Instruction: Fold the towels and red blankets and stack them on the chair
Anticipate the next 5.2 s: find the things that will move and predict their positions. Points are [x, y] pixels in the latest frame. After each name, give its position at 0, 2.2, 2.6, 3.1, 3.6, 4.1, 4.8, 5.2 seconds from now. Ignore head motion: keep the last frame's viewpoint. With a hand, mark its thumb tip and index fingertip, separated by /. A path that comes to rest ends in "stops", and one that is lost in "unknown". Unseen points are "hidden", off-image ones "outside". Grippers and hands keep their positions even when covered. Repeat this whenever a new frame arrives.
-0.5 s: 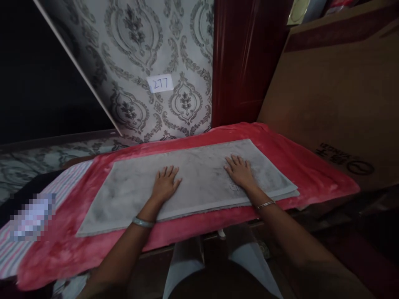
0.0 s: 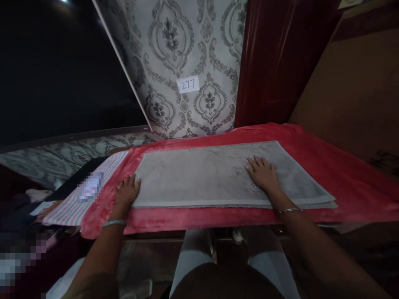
gray towel: [218, 175] hidden [232, 175] [237, 175] [239, 173] [240, 174] [238, 176] [238, 179]
right hand: [247, 166]/[248, 159] [245, 165]/[246, 157] [245, 165]/[246, 158] [245, 166]/[246, 159] [247, 166]/[247, 159] [247, 166]/[248, 159] [233, 160]/[230, 153] [210, 151]/[205, 146]

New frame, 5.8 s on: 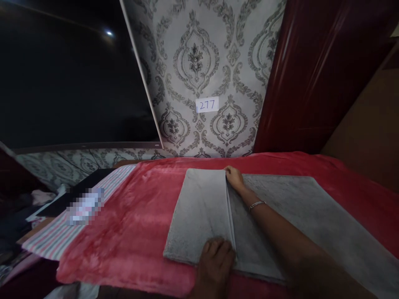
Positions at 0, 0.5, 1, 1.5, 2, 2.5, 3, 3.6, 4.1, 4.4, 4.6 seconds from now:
gray towel: [265, 220] [270, 223] [278, 226] [271, 229] [271, 229] [271, 229] [271, 229] [271, 229] [271, 229] [271, 229] [262, 225]
left hand: [229, 257]/[239, 252] [228, 254]/[237, 250] [211, 242]/[219, 228] [208, 243]/[203, 216] [208, 239]/[203, 215] [208, 237]/[203, 214] [207, 226]/[202, 211] [235, 189]/[231, 178] [235, 188]/[232, 179] [242, 193]/[236, 183] [249, 204]/[243, 188]
right hand: [227, 172]/[222, 171] [224, 173]/[222, 170] [213, 175]/[209, 166] [194, 186]/[191, 177] [198, 184]/[199, 174] [216, 194]/[215, 184] [213, 225]/[215, 203] [231, 265]/[225, 232] [268, 274]/[253, 242] [383, 258]/[369, 234] outside/[398, 247]

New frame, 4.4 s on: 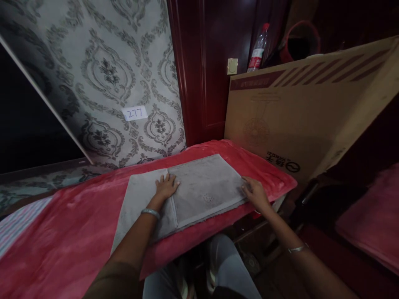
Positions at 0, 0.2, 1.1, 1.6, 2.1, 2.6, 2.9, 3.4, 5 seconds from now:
gray towel: [182, 195] [183, 195] [186, 197] [185, 196] [184, 196] [183, 197] [170, 202] [167, 204] [163, 204]
left hand: [179, 183]/[176, 177] [185, 188]/[181, 179] [218, 209]/[217, 206] [216, 211]/[218, 211] [209, 222]/[213, 219] [202, 218]/[202, 203] [172, 188]/[179, 189] [148, 196]/[148, 189] [143, 177]/[144, 174]
right hand: [242, 186]/[238, 178] [250, 185]/[250, 179] [252, 184]/[254, 187] [250, 186]/[255, 191] [252, 190]/[252, 188] [245, 180]/[251, 186] [202, 167]/[204, 169] [149, 230]/[147, 227] [136, 240]/[128, 241]

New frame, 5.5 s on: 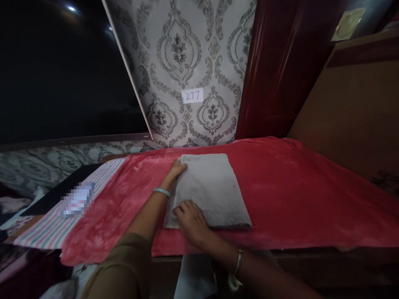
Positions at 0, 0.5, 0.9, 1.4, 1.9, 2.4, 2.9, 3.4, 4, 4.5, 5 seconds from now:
gray towel: [207, 191] [207, 191] [205, 191] [206, 191] [207, 190] [205, 189] [214, 198] stops
left hand: [185, 166]/[184, 165] [177, 177]/[180, 167] [178, 188]/[177, 176] [172, 195]/[174, 184] [169, 195]/[171, 185] [178, 192]/[171, 184] unknown
right hand: [179, 218]/[175, 217] [174, 217]/[170, 219] [213, 198]/[208, 186] [214, 203]/[211, 190] [207, 202]/[202, 190] [231, 197]/[232, 181] [240, 194]/[236, 180] [197, 223]/[188, 205] [202, 191]/[196, 179] [209, 168]/[210, 161] [205, 177]/[205, 167]

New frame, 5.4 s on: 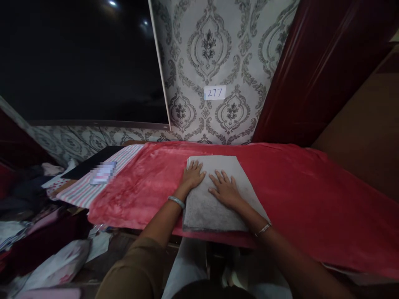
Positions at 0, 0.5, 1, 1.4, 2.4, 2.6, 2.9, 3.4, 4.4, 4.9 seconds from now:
left hand: [205, 173]/[202, 165] [204, 173]/[201, 165] [208, 187]/[204, 176] [208, 175]/[203, 167] [204, 184]/[200, 174] [199, 182]/[200, 174] [190, 193]/[194, 184] [196, 222]/[200, 205] [182, 227]/[195, 210] [180, 226]/[193, 212]
right hand: [209, 190]/[209, 176] [210, 230]/[202, 210] [217, 208]/[212, 193] [218, 214]/[213, 199] [216, 210]/[211, 197] [216, 209]/[212, 195] [217, 209]/[212, 195] [225, 215]/[220, 198] [273, 221]/[260, 203] [266, 222]/[257, 202]

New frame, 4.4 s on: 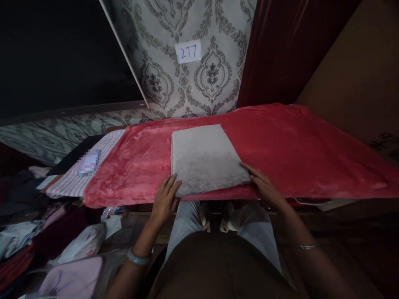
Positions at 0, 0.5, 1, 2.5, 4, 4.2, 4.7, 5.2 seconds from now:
gray towel: [204, 159] [204, 160] [202, 162] [196, 157] stops
left hand: [172, 197]/[181, 181] [170, 196]/[180, 183] [165, 196]/[177, 180] [169, 127]/[171, 133] [166, 187]/[164, 173] [166, 187]/[167, 181] [180, 177]/[179, 165] [181, 183]/[185, 171]
right hand: [250, 176]/[240, 164] [244, 178]/[237, 164] [241, 179]/[232, 162] [224, 127]/[225, 127] [217, 177]/[213, 166] [215, 182]/[209, 171] [193, 178]/[182, 171] [187, 151]/[182, 144]

